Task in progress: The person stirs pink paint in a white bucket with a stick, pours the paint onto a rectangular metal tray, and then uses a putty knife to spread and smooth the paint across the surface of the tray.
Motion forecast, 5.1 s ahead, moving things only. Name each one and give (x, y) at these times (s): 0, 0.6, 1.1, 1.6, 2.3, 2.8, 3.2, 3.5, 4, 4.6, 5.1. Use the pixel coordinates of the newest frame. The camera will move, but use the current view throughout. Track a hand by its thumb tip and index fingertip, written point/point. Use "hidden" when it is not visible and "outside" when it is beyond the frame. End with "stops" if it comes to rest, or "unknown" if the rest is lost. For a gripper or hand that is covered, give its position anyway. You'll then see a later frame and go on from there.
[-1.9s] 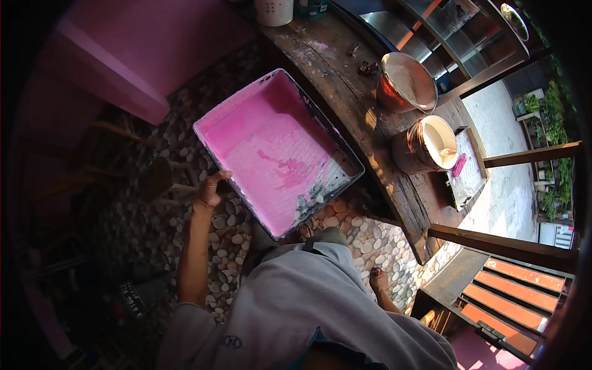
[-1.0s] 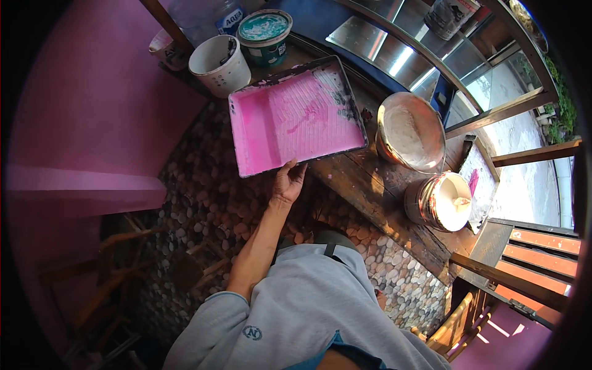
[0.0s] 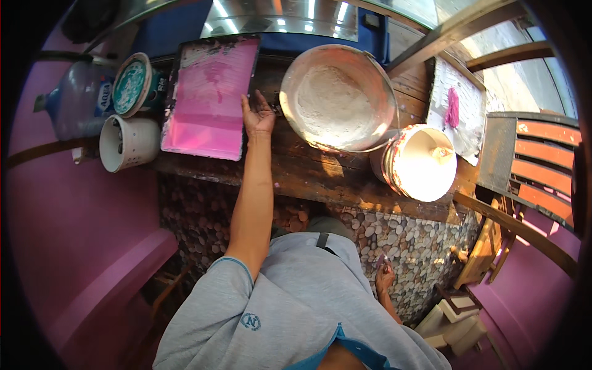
wide paintbrush with orange-tipped handle: (381, 264) (390, 263) (292, 237) (251, 211) (151, 216) (142, 223) (139, 225) (146, 211) (115, 216) (135, 214) (146, 210)
white bucket of pink paint: (83, 154) (83, 154) (83, 154) (83, 154) (83, 154) (80, 152) (86, 147) (88, 144) (81, 147) (86, 142) (86, 143)
paint-coated stirring stick: hidden hidden hidden hidden (82, 145) (82, 145) (78, 151) (75, 156) (70, 164) (69, 151) hidden
left hand: (239, 96)/(247, 94) (315, 223)/(314, 218) (207, 251)/(214, 243) (134, 224)/(143, 220) (62, 185)/(70, 182) (60, 167)/(59, 169) (73, 149)/(72, 144) (76, 140)/(75, 137) (62, 167)/(61, 164) (67, 153)/(66, 158) (66, 153)/(73, 152)
right hand: (382, 265)/(384, 260) (386, 275)/(387, 270) (267, 274)/(268, 266) (213, 259)/(216, 244) (126, 238)/(132, 235) (120, 240)/(127, 238) (118, 237)/(124, 237) (123, 221)/(128, 219) (95, 233)/(101, 225) (104, 230)/(109, 223) (114, 241)/(121, 226)

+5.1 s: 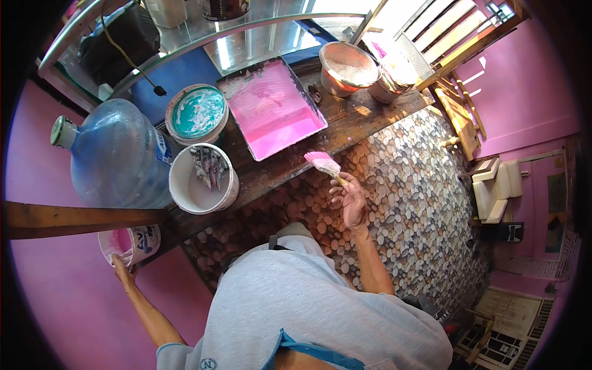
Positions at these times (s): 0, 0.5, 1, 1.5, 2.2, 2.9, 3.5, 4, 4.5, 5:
wide paintbrush with orange-tipped handle: (330, 170) (311, 102) (287, 80) stops
left hand: (112, 253)/(120, 255) (110, 253)/(119, 257) (112, 245)/(116, 248) (109, 253)/(117, 257) (110, 271)/(106, 275) (107, 282)/(108, 280) (91, 266)/(94, 263) (106, 286)/(102, 281) (107, 288)/(106, 284) (109, 285)/(108, 283)
right hand: (353, 183)/(340, 174) (341, 96)/(335, 94) (307, 62)/(305, 65) (268, 126)/(263, 132) (127, 282)/(132, 286) (111, 271)/(116, 274) (110, 277)/(127, 270) (110, 287)/(113, 276) (111, 287)/(113, 281) (109, 283)/(110, 276)

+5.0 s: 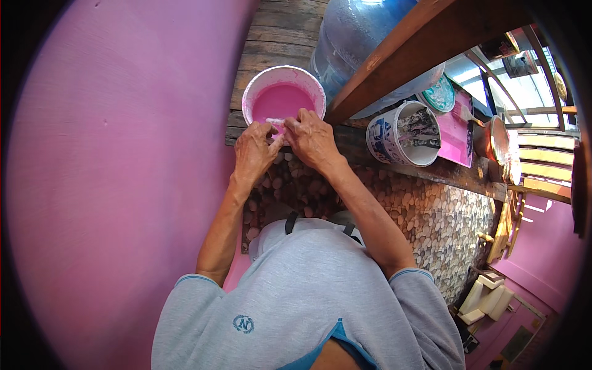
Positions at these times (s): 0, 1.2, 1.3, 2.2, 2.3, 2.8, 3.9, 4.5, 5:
white bucket of pink paint: (284, 103) (298, 105) (297, 108) (412, 223) (430, 232) (479, 223) (501, 183) (499, 174) (497, 170)
paint-coated stirring stick: (276, 123) (299, 119) (298, 122) (411, 235) (427, 243) (475, 231) (500, 190) (500, 180) (501, 175)
paint-coated brush with pale handle: hidden hidden hidden (413, 247) (428, 254) (478, 241) (506, 194) (494, 177) (494, 173)
left hand: (280, 137)/(273, 133) (257, 111)/(254, 105) (259, 114)/(256, 107) (389, 232)/(386, 217) (411, 240)/(411, 220) (470, 224)/(467, 208) (496, 182)/(491, 177) (493, 175)/(489, 169) (490, 172)/(487, 168)
right hand: (285, 135)/(291, 128) (314, 119)/(331, 122) (315, 121)/(331, 123) (424, 237)/(428, 236) (438, 244)/(442, 243) (484, 235)/(485, 234) (508, 188)/(509, 189) (507, 178)/(509, 179) (506, 172)/(509, 173)

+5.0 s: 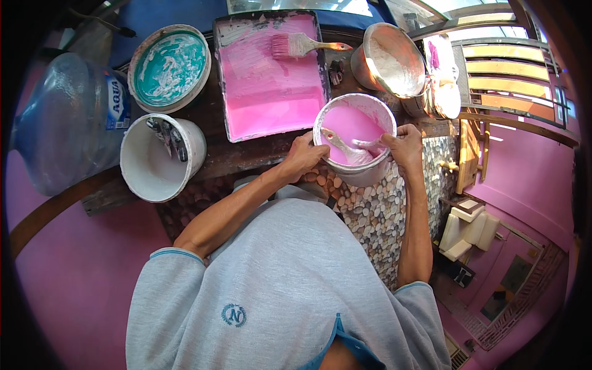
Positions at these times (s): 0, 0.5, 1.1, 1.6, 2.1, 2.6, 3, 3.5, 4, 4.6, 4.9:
white bucket of pink paint: (355, 138) (351, 136) (350, 135) (362, 143) (343, 179) (211, 249) (120, 263) (79, 220) (82, 205) (87, 206) (87, 206)
paint-coated stirring stick: (368, 144) (364, 141) (361, 139) (374, 152) (354, 189) (217, 259) (123, 266) (80, 220) (82, 208) stops
paint-coated brush with pale handle: (344, 148) (341, 146) (343, 147) (350, 155) (327, 192) (198, 264) (117, 274) (76, 229) (77, 217) stops
left hand: (328, 150)/(328, 139) (320, 149)/(325, 142) (319, 149)/(322, 142) (343, 164)/(340, 150) (327, 226)/(313, 198) (192, 298)/(175, 279) (118, 302)/(108, 288) (75, 256)/(68, 244) (73, 247)/(67, 236) (167, 271)/(162, 270) (196, 284)/(194, 281)
right hand: (384, 135)/(394, 134) (376, 129)/(387, 128) (373, 126)/(384, 126) (393, 149)/(400, 147) (376, 199)/(383, 193) (222, 278)/(229, 270) (118, 286)/(122, 272) (75, 237)/(77, 224) (102, 224)/(100, 215) (140, 179)/(142, 172) (149, 187)/(145, 174)

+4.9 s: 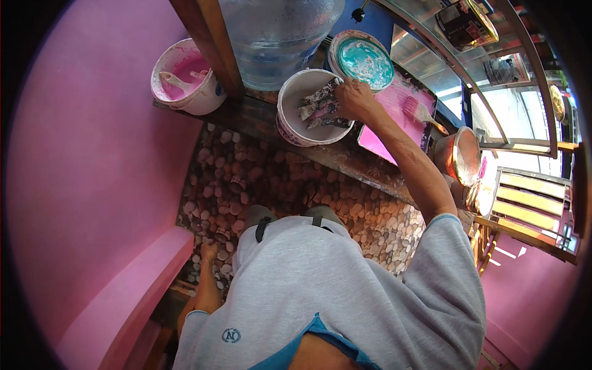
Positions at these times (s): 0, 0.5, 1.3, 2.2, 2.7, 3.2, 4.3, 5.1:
putty knife with pink-stained blade: (328, 108) (346, 111) (344, 125) (403, 144) (395, 136) (382, 136) (419, 157) (422, 159)
left hand: (217, 244)/(214, 241) (221, 221)/(216, 216) (227, 212)/(222, 207) (312, 214)/(306, 207) (292, 216)/(286, 211) (345, 161)/(342, 157) (398, 106)/(392, 112) (402, 111)/(391, 115)
right hand: (334, 106)/(340, 95) (372, 111)/(372, 114) (384, 148)/(378, 142) (428, 147)/(430, 147) (420, 134)/(421, 134) (416, 135)/(416, 136) (446, 158)/(447, 156) (447, 160)/(448, 159)

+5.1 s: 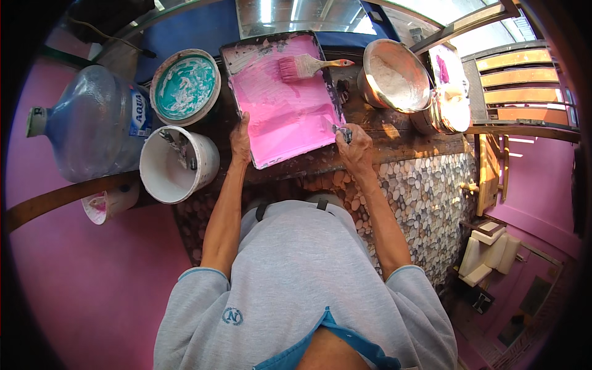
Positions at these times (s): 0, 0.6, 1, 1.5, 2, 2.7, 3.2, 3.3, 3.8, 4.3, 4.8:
putty knife with pink-stained blade: (337, 129) (306, 140) (290, 147) (277, 150) (312, 142) (320, 139) (329, 137) (330, 139) (339, 131) (334, 133) (345, 129)
right hand: (339, 133)/(344, 128) (311, 145)/(316, 140) (294, 151)/(299, 145) (287, 151)/(291, 146) (319, 144)/(324, 141) (323, 145)/(329, 139) (333, 142)/(338, 138) (335, 142)/(340, 138) (342, 134)/(347, 131) stops

